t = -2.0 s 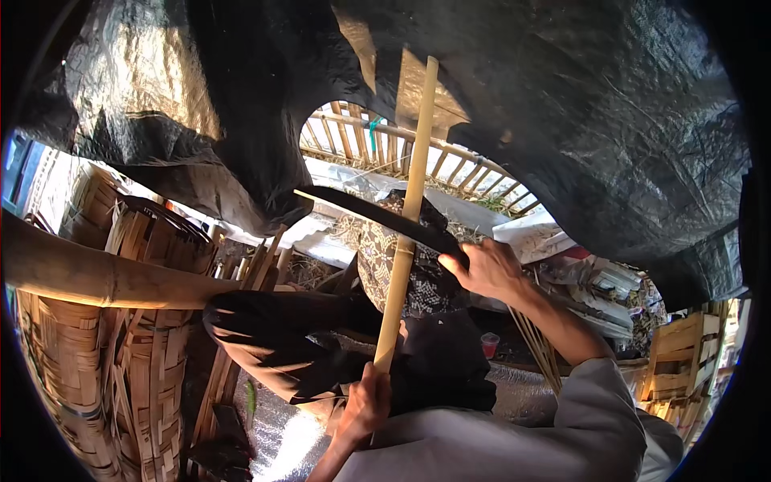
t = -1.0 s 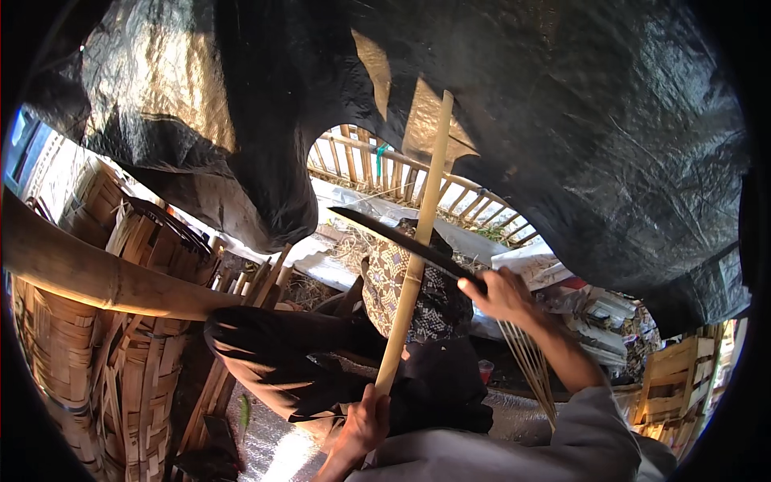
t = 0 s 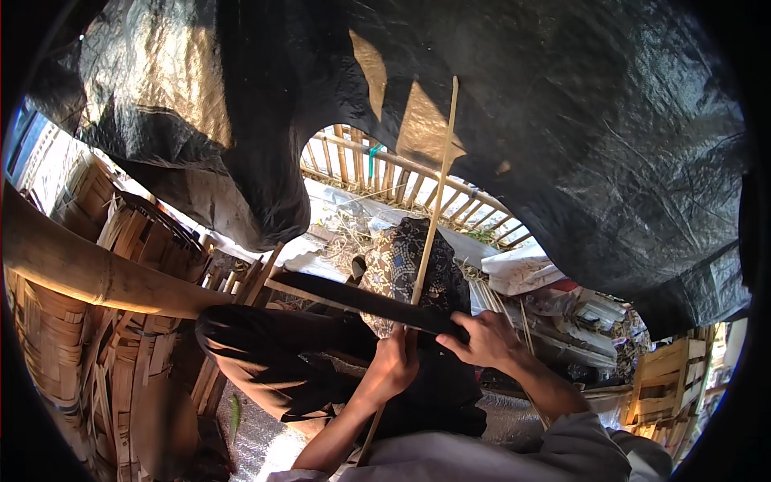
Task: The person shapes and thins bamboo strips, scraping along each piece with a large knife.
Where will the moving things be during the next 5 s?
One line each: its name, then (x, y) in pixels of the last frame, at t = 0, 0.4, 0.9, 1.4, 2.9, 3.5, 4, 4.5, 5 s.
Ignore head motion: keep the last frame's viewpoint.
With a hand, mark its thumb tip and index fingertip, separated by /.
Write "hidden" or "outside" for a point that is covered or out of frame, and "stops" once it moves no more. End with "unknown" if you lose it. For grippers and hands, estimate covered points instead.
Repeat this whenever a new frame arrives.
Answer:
long flat bamboo strip: (420, 280) (417, 281) (411, 288) (407, 293) (389, 276) (372, 302) (410, 293) (429, 301) (446, 286)
large dark-bladed knife: (376, 305) (388, 285) (363, 306) (348, 316) (358, 288) (460, 189) (501, 283) (490, 265) (392, 330)
left hand: (419, 336)/(414, 325) (410, 347)/(401, 328) (399, 345)/(394, 340) (401, 336)/(398, 326) (373, 345)/(364, 345) (348, 381)/(342, 377) (378, 389)/(361, 384) (396, 367)/(386, 364) (408, 366)/(415, 367)
right hand: (442, 336)/(460, 326) (440, 316)/(457, 310) (430, 325)/(446, 307) (416, 338)/(435, 315) (421, 309)/(441, 291) (481, 243)/(479, 271) (495, 331)/(482, 354) (480, 338)/(479, 349) (457, 366)/(478, 341)

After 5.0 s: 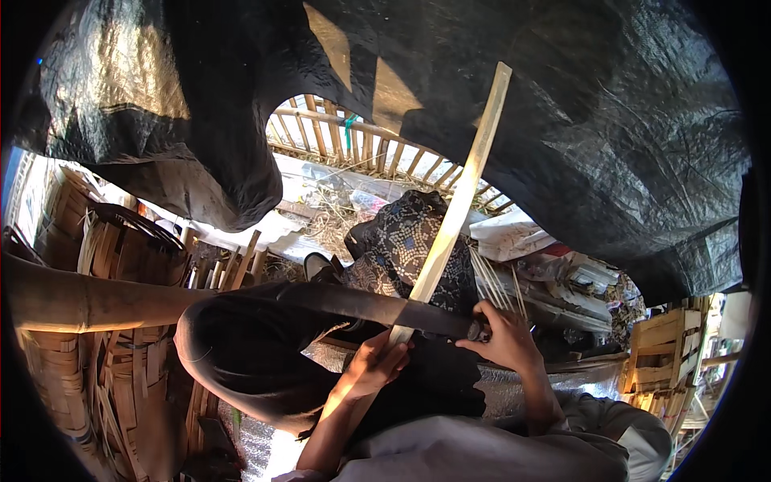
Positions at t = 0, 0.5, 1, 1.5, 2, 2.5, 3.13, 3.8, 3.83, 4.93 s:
long flat bamboo strip: (438, 258) (440, 258) (438, 248) (445, 233) (437, 225) (436, 225) (419, 231) (425, 227) (427, 226) (410, 234)
large dark-bladed knife: (385, 310) (385, 324) (401, 233) (430, 193) (394, 228) (395, 227) (445, 127) (375, 237) (377, 236) (380, 197)
left hand: (406, 347)/(413, 347) (414, 342)/(417, 336) (414, 331)/(412, 320) (415, 330)/(409, 306) (404, 332)/(400, 319) (408, 329)/(399, 323) (389, 357)/(380, 337) (397, 351)/(389, 348) (397, 348)/(389, 345) (397, 295)/(395, 314)
right hand: (457, 342)/(477, 314) (445, 363)/(458, 341) (462, 298)/(480, 282) (482, 257)/(496, 257) (467, 269)/(480, 267) (464, 266)/(480, 263) (482, 174)/(500, 191) (447, 273)/(467, 256) (447, 273)/(468, 258) (452, 250)/(475, 237)

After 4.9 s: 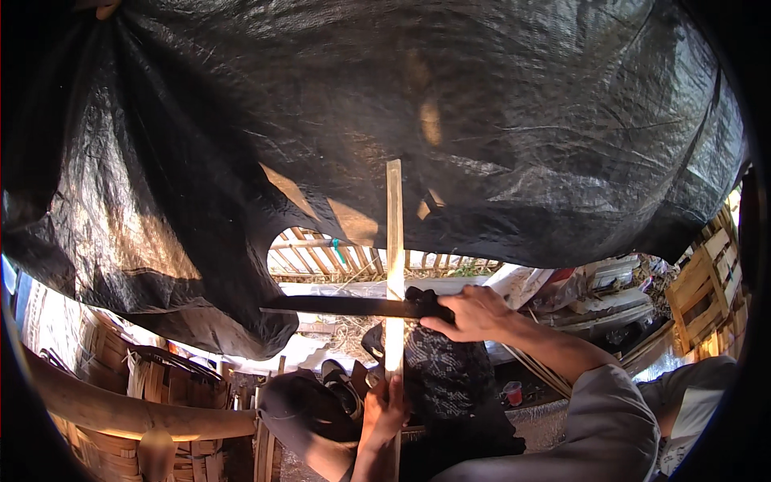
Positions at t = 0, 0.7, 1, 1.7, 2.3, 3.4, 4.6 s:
large dark-bladed knife: (361, 306) (401, 264) (384, 334) (381, 314) (376, 343) (359, 363) (377, 364)
left hand: (399, 375)/(404, 390) (406, 386)/(412, 400) (404, 388)/(412, 401) (399, 389)/(406, 406) (402, 391)/(408, 407) (414, 402)/(413, 400) (394, 394)/(385, 376)
right hand: (430, 327)/(452, 308) (458, 295)/(474, 290) (453, 329)/(471, 308) (449, 323)/(467, 311) (447, 344)/(464, 322) (431, 377)/(450, 350) (456, 362)/(467, 335)

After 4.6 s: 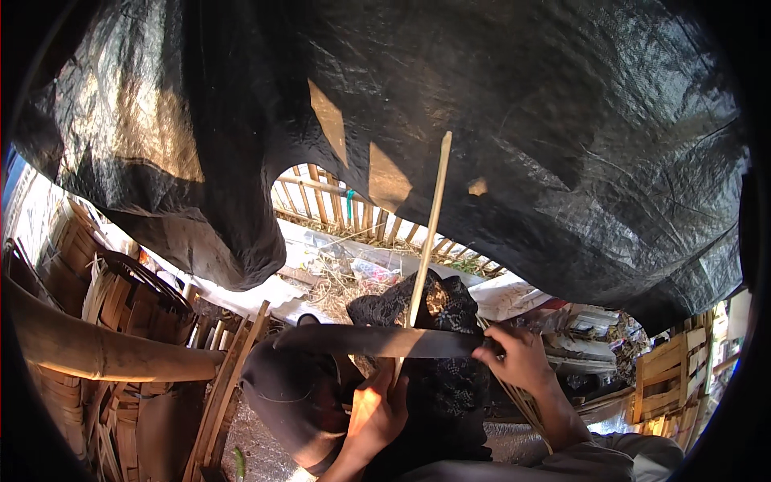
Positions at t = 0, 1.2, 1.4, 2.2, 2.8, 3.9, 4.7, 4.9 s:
long flat bamboo strip: (413, 311) (428, 298) (423, 299) (442, 290) (405, 261) (348, 245) (309, 274) (308, 270)
large dark-bladed knife: (385, 342) (394, 327) (385, 340) (401, 349) (417, 328) (328, 194) (287, 304) (286, 314)
left hand: (402, 382)/(397, 360) (418, 369)/(414, 361) (409, 360)/(414, 366) (424, 369)/(426, 379) (394, 366)/(394, 363) (355, 330)/(353, 309) (314, 341)/(328, 337) (306, 341)/(326, 342)
right hand: (470, 362)/(488, 338) (474, 369)/(494, 343) (476, 368)/(496, 342) (472, 349)/(489, 312) (456, 363)/(479, 312) (419, 232)/(433, 218) (344, 300)/(359, 291) (346, 310)/(362, 296)

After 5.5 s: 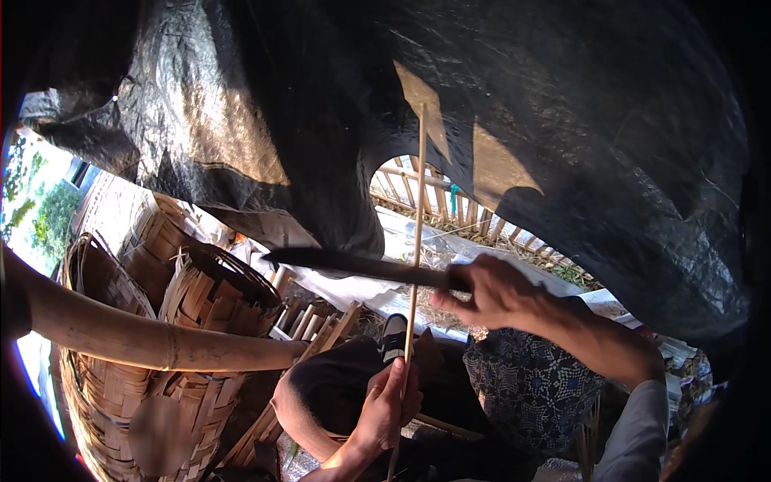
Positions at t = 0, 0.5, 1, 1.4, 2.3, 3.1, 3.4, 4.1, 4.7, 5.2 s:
long flat bamboo strip: (413, 295) (412, 293) (419, 296) (417, 293) (424, 293) (431, 287) (434, 294) (438, 293) (435, 291) (436, 299)
large dark-bladed knife: (373, 269) (367, 342) (365, 348) (375, 323) (389, 285) (404, 226) (404, 256) (400, 261) (390, 284) (404, 229)
left hand: (394, 358)/(417, 381) (391, 359)/(419, 378) (397, 361)/(423, 382) (399, 358)/(424, 377) (406, 356)/(432, 376) (434, 360)/(442, 371) (436, 363)/(436, 364) (445, 355)/(439, 357) stops
right hand: (430, 308)/(461, 299) (426, 357)/(470, 314) (425, 352)/(468, 313) (432, 330)/(475, 296) (443, 298)/(481, 283) (452, 254)/(490, 263) (451, 270)/(491, 259) (447, 268)/(479, 251) (443, 279)/(467, 256) (448, 248)/(479, 246)

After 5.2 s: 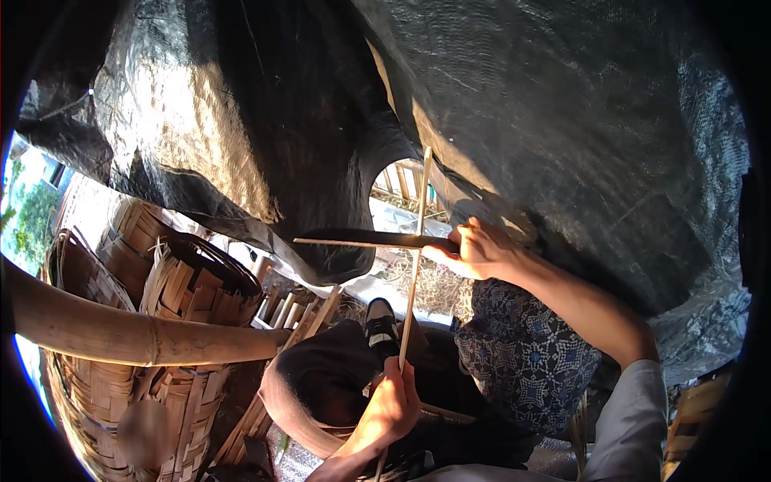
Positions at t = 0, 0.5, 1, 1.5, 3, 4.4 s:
long flat bamboo strip: (408, 316) (412, 316) (414, 317) (409, 333) (422, 359) (333, 387)
large dark-bladed knife: (379, 240) (385, 235) (380, 251) (401, 214) (415, 114) (514, 320)
left hand: (409, 371)/(403, 373) (412, 374)/(406, 374) (410, 381)/(403, 377) (404, 395)/(399, 386) (422, 411)/(421, 409) (349, 405)/(351, 408)
right hand: (424, 267)/(458, 261) (433, 252)/(470, 262) (433, 247)/(467, 252) (439, 234)/(472, 258) (464, 166)/(483, 180) (541, 361)/(559, 345)

